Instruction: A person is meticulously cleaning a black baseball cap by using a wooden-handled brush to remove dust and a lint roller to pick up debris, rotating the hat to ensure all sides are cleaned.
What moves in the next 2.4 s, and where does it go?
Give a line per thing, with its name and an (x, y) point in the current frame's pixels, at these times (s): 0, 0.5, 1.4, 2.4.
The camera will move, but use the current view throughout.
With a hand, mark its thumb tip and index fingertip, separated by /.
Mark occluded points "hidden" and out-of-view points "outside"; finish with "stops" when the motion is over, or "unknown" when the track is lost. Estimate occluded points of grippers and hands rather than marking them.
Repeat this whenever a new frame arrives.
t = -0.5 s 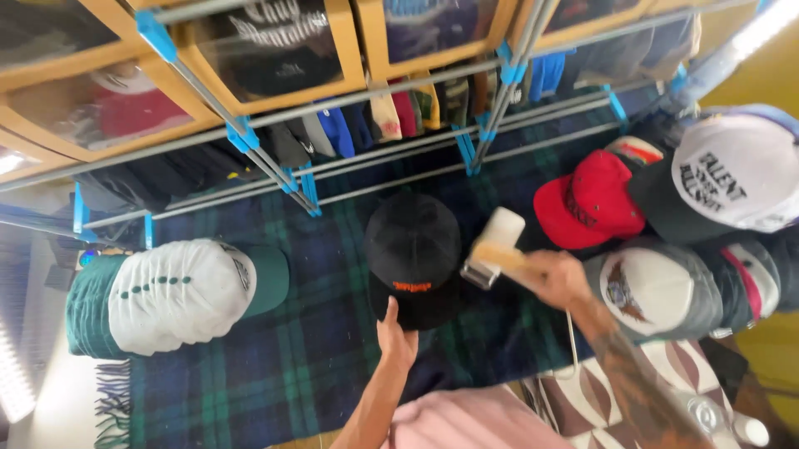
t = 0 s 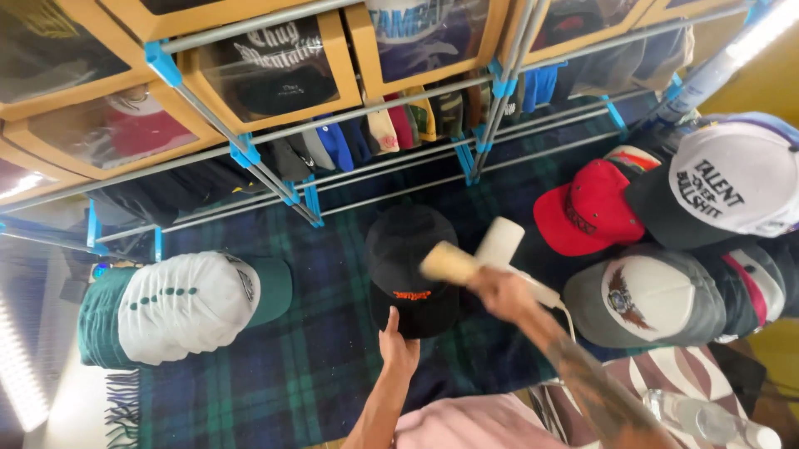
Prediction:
black baseball cap with orange logo: (413, 269) (411, 267) (415, 306) (438, 342)
wooden-handled brush: (459, 268) (482, 336) (496, 360) (496, 360)
left hand: (390, 305)/(399, 302) (389, 307)/(392, 302) (396, 292)/(412, 283) (401, 348)/(422, 330)
right hand: (474, 283)/(487, 282) (488, 348)/(495, 342) (459, 291)/(449, 278) (463, 313)/(449, 302)

